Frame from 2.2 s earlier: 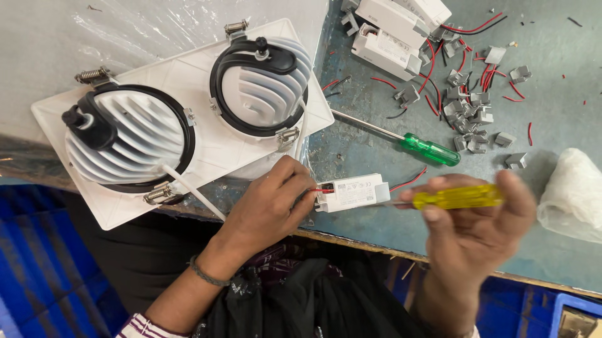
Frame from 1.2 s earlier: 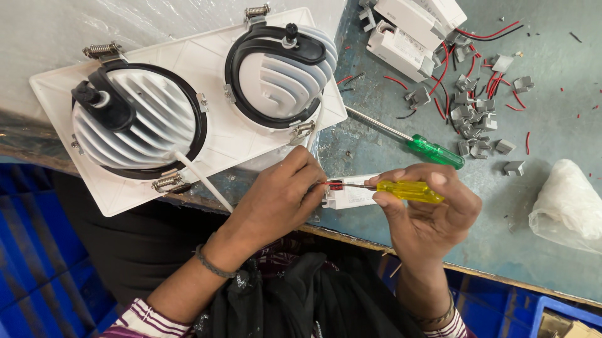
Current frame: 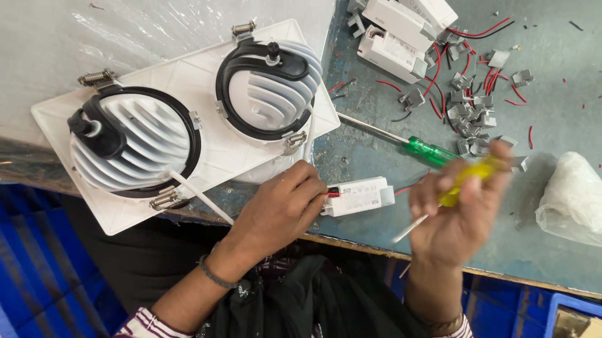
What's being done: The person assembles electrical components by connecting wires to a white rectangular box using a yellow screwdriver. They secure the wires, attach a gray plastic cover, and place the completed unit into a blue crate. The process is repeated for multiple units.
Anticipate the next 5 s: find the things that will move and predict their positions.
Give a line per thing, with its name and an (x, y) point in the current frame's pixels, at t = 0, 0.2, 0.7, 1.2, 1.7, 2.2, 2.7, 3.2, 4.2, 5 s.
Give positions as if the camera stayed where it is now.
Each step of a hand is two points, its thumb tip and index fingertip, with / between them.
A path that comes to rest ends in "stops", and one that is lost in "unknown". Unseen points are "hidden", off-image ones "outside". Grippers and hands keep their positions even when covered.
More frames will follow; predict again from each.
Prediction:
yellow screwdriver: (453, 193) (400, 179) (395, 175) (396, 175) (395, 176) (396, 176) (397, 177) (397, 178) (448, 224) (400, 215)
left hand: (327, 202)/(322, 194) (331, 207)/(327, 199) (326, 212)/(318, 208) (326, 212)/(319, 206) (325, 213)/(320, 207) (325, 214)/(322, 206) (325, 212)/(323, 204) (325, 211)/(322, 205) (316, 210)/(317, 206) (313, 208)/(314, 206)
right hand: (463, 177)/(478, 154) (393, 177)/(399, 155) (382, 173)/(392, 153) stops

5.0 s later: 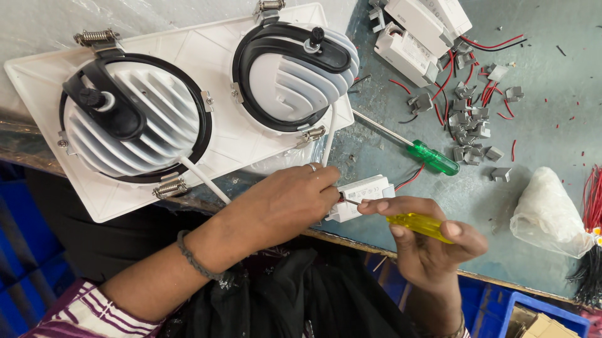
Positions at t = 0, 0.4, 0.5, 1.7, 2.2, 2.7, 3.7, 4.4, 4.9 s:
yellow screwdriver: (408, 222) (408, 221) (407, 221) hidden (446, 179) outside (326, 184) (340, 195) (334, 191)
white rectangular LED driver box: (363, 196) (362, 196) (362, 196) (375, 210) (416, 192) outside (380, 26) stops
white lamp cable: (206, 180) (206, 180) (206, 180) (206, 180) (219, 187) (235, 171) (208, 166) (210, 168) (217, 172)
white lamp cable: (330, 136) (329, 135) (329, 135) (343, 157) (353, 161) (335, 62) (367, 106) stops
left hand: (318, 205)/(320, 204) (319, 203)/(317, 203) (319, 203)/(317, 203) (272, 219)/(306, 189) (232, 227)/(256, 206) (290, 191)/(297, 175) (294, 194)/(291, 186) (284, 213)/(279, 206) (287, 213)/(284, 205)
right hand: (395, 218)/(432, 221) (395, 219)/(433, 218) (395, 219)/(433, 217) (453, 216)/(479, 205) (424, 187)/(423, 160) outside (294, 197)/(292, 182) (325, 186)/(322, 179) (303, 200)/(300, 193)

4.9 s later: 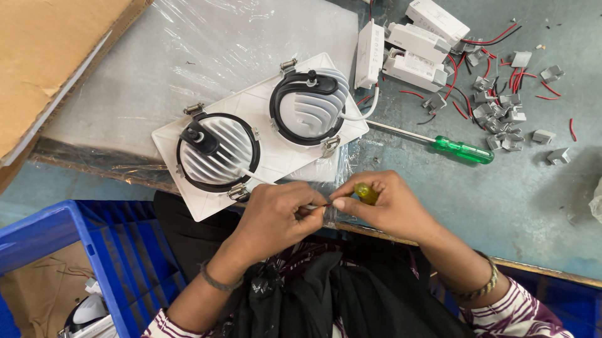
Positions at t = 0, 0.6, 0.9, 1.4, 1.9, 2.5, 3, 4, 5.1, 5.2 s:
yellow screwdriver: (365, 192) (445, 51) (436, 27) (422, 182) (383, 210) (369, 214) (391, 213) (378, 219) (425, 207) (430, 204)
white rectangular LED driver box: (418, 42) (418, 42) (411, 35) (387, 181) (351, 199) (366, 188) (357, 197) (348, 208) stops
white lamp cable: (263, 180) (272, 185) (270, 181) (273, 180) (266, 180) (278, 182) (276, 187) (271, 188) stops
left hand: (322, 212)/(319, 206) (318, 212)/(308, 211) (310, 213)/(306, 210) (313, 213)/(313, 205) (317, 212)/(316, 202) (324, 206)/(333, 190) (322, 212)/(319, 203) (315, 218)/(310, 212) stops
right hand: (339, 203)/(336, 199) (430, 60)/(433, 49) (412, 54)/(424, 19) (402, 194)/(393, 163) (357, 220)/(346, 192) (342, 202)/(347, 203) (356, 214)/(363, 189) (357, 224)/(354, 189) (419, 221)/(419, 182) (426, 216)/(427, 182)

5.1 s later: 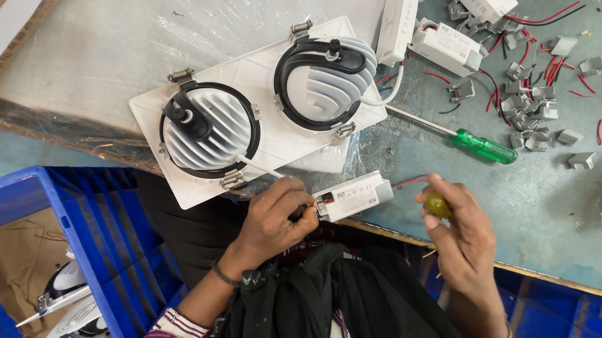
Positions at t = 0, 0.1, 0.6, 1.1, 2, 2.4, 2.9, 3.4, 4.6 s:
yellow screwdriver: (436, 205) (442, 202) (455, 215) (448, 224) (400, 202) (391, 206) (384, 208) (469, 185) (378, 215)
white lamp cable: (267, 171) (267, 170) (268, 170) (270, 170) (278, 162) (279, 164) (279, 168) (275, 167) (272, 165)
left hand: (312, 207)/(308, 200) (311, 207)/(307, 200) (313, 206)/(308, 199) (317, 207)/(312, 199) (327, 201)/(319, 196) (326, 202)/(318, 196) (329, 206)/(320, 199) (324, 206)/(318, 198) (321, 207)/(314, 202)
right hand: (427, 218)/(433, 177) (435, 214)/(443, 178) (445, 222)/(478, 191) (435, 227)/(483, 210) (382, 209)/(432, 192) (380, 207)/(417, 192) (370, 210)/(399, 199) (449, 189)/(485, 173) (346, 222)/(345, 181)

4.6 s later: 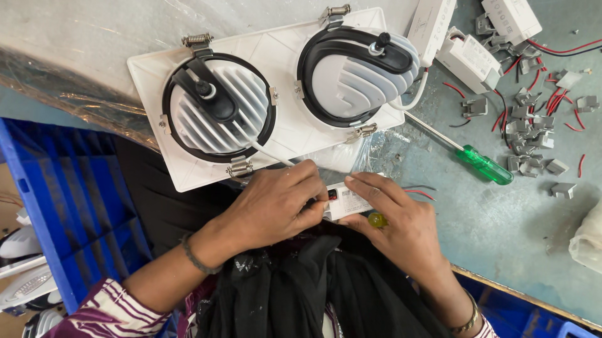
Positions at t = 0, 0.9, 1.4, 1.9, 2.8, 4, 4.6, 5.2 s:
yellow screwdriver: (377, 220) (375, 221) (376, 203) (460, 203) (445, 207) (421, 212) (413, 214) (517, 220)
white rectangular LED driver box: (353, 199) (354, 199) (351, 188) (370, 180) (375, 189) (377, 191) (373, 192) (368, 195)
white lamp cable: (277, 156) (276, 157) (269, 139) (285, 118) (303, 137) (300, 153) (294, 160) (283, 156)
left hand: (322, 205)/(316, 200) (324, 202)/(318, 198) (322, 193)/(319, 175) (331, 165)/(322, 164) (337, 186)/(330, 187) (330, 197)/(332, 196) (327, 204)/(329, 203) (337, 194)/(329, 190)
right hand: (343, 223)/(349, 182) (341, 221)/(349, 181) (339, 207)/(353, 167) (445, 201)/(488, 185) (434, 202)/(491, 198) (404, 204)/(454, 206) (397, 207)/(442, 210) (496, 207)/(551, 220)

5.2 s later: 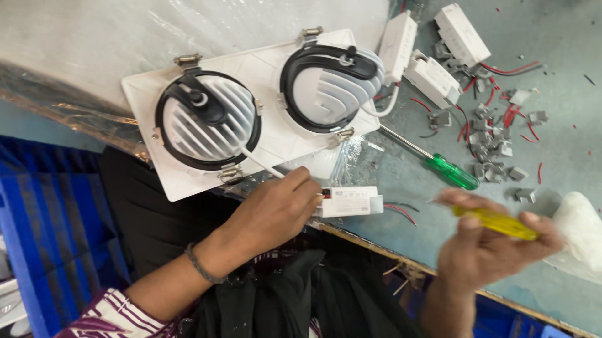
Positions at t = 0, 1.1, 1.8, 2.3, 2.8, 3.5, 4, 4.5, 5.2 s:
yellow screwdriver: (484, 219) (461, 201) (461, 201) (461, 201) (461, 201) (461, 201) (461, 201) (461, 201) hidden
white rectangular LED driver box: (349, 202) (346, 203) (347, 202) (344, 202) (332, 222) (323, 214) (320, 204) (311, 201) (312, 196)
gray plastic cover: hidden hidden hidden hidden hidden (360, 196) (340, 208) (337, 204) (337, 200)
white lamp cable: (266, 166) (264, 169) (269, 164) (264, 154) (272, 153) (284, 152) (292, 167) (302, 170) (309, 180)
left hand: (319, 202)/(311, 198) (309, 221)/(306, 197) (309, 204)/(307, 189) (304, 198)/(306, 186) (298, 162)/(314, 152) (292, 210)/(308, 177) (305, 212)/(309, 193) (308, 214)/(304, 199) (318, 214)/(307, 201)
right hand: (466, 208)/(513, 216) (430, 138)/(432, 119) (384, 139)/(384, 123) (361, 129)/(386, 108) (409, 159)/(396, 152) (359, 209)/(352, 177) (340, 213)/(343, 191) (343, 215)/(343, 199) (349, 206)/(345, 188)

